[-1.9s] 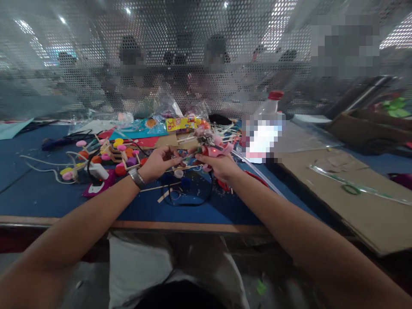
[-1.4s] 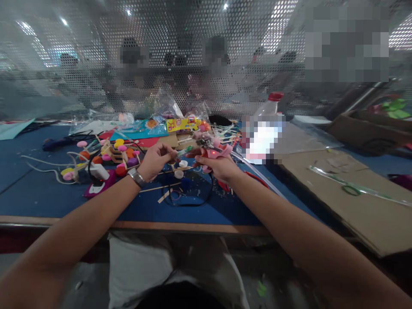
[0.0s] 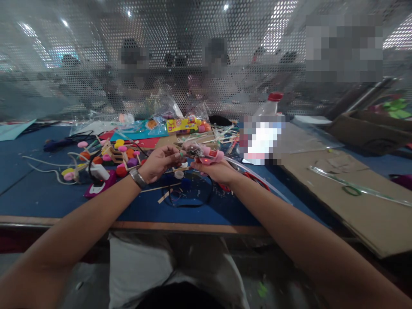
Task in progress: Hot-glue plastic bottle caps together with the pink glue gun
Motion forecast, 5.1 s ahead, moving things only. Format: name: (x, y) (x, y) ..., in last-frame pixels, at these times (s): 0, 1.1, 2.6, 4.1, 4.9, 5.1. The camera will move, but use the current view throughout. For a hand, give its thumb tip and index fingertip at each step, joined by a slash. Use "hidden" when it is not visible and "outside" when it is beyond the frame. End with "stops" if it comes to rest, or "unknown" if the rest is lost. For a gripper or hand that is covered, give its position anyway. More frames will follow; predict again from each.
pink hot glue gun: (207, 154) (214, 148) (218, 142) stops
left hand: (183, 156)/(177, 153) (177, 159)/(176, 156) (180, 153)/(175, 151) (181, 154)/(175, 154) (171, 142)/(167, 144) (165, 140)/(161, 136)
right hand: (187, 166)/(193, 164) (194, 154)/(199, 153) (201, 147)/(206, 145) (200, 146)/(207, 147) stops

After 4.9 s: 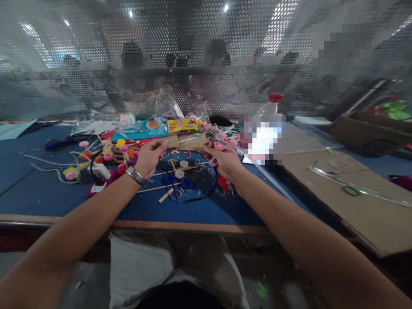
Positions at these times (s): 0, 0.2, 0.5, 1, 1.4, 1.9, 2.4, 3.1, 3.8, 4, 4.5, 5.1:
pink hot glue gun: (220, 142) (220, 142) (220, 142) (220, 144) (213, 149) (213, 149) (212, 149) (212, 149) (216, 145) (216, 146) (211, 152) (209, 152)
left hand: (172, 142)/(168, 144) (166, 140)/(162, 136) (169, 145)/(166, 137) (182, 159)/(181, 155) (184, 164)/(183, 156) (186, 162)/(185, 157) (183, 152)/(178, 154) (165, 141)/(164, 145) (182, 171)/(178, 162) (179, 165)/(175, 164) (177, 150)/(174, 152) (180, 154)/(178, 147)
right hand: (201, 147)/(208, 148) (201, 147)/(208, 148) (200, 148)/(208, 148) (201, 148)/(208, 148) (195, 158)/(202, 157) (195, 159)/(201, 158) (194, 160)/(201, 158) (194, 159)/(200, 157) (198, 152)/(205, 152) (198, 152)/(204, 152) (193, 162)/(201, 162) (194, 164)/(200, 163)

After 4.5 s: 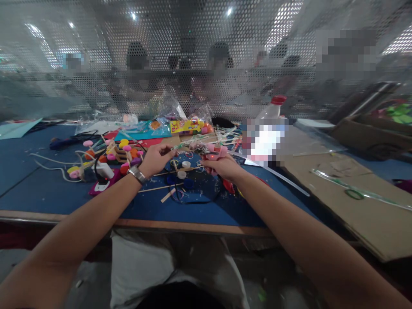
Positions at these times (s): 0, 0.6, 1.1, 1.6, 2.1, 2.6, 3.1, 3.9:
pink hot glue gun: (213, 153) (212, 153) (210, 153) (216, 148) (224, 144) (216, 151) (216, 150) (218, 146)
small clear greenish plastic piece: (178, 148) (180, 148) (179, 149) (177, 146) (185, 158) (188, 160) (183, 156) hidden
left hand: (180, 151)/(176, 153) (183, 155)/(180, 148) (181, 154)/(180, 147) (177, 151)/(178, 142) (184, 163)/(180, 157) (189, 164)/(182, 161) (187, 160)/(180, 158) (183, 163)/(179, 162)
right hand: (196, 163)/(204, 162) (196, 164)/(202, 164) (198, 163)/(203, 165) (201, 156)/(206, 158) (204, 149)/(211, 149) (192, 161)/(198, 156) (194, 154)/(202, 155) (201, 154)/(208, 154)

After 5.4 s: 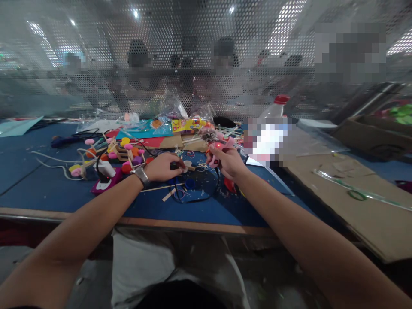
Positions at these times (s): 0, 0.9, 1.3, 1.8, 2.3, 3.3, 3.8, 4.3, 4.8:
pink hot glue gun: (220, 144) (222, 141) (227, 154) (221, 159) (220, 158) (230, 162) stops
white bottle cap: (183, 170) (178, 154) (181, 156) (194, 169) (193, 163) (193, 159) stops
left hand: (184, 170)/(185, 169) (186, 158)/(173, 148) (188, 162)/(179, 149) (201, 179)/(199, 147) (200, 169)/(197, 160) (195, 168)/(192, 154) stops
right hand: (207, 145)/(211, 153) (209, 145)/(211, 151) (216, 158)/(214, 160) (201, 166)/(201, 168) (201, 166)/(202, 168) (213, 170)/(210, 169) (213, 172)/(208, 168) (213, 172)/(205, 163) (212, 173)/(205, 164)

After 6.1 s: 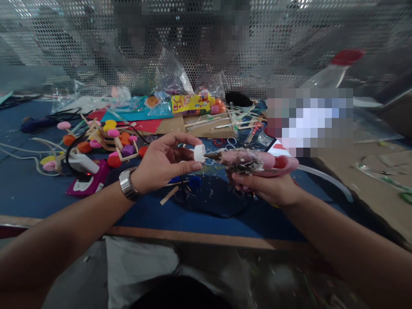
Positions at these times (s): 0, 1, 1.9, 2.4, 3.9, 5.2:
left hand: (203, 170)/(198, 147) (204, 171)/(200, 148) (203, 171)/(199, 147) (203, 171)/(198, 148) (203, 168)/(197, 144) (201, 161)/(196, 142)

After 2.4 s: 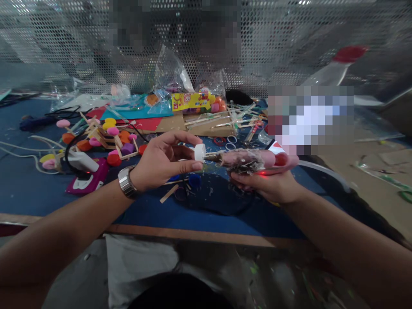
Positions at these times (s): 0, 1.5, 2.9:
left hand: (203, 169)/(198, 146) (202, 165)/(197, 142) (201, 159)/(195, 140)

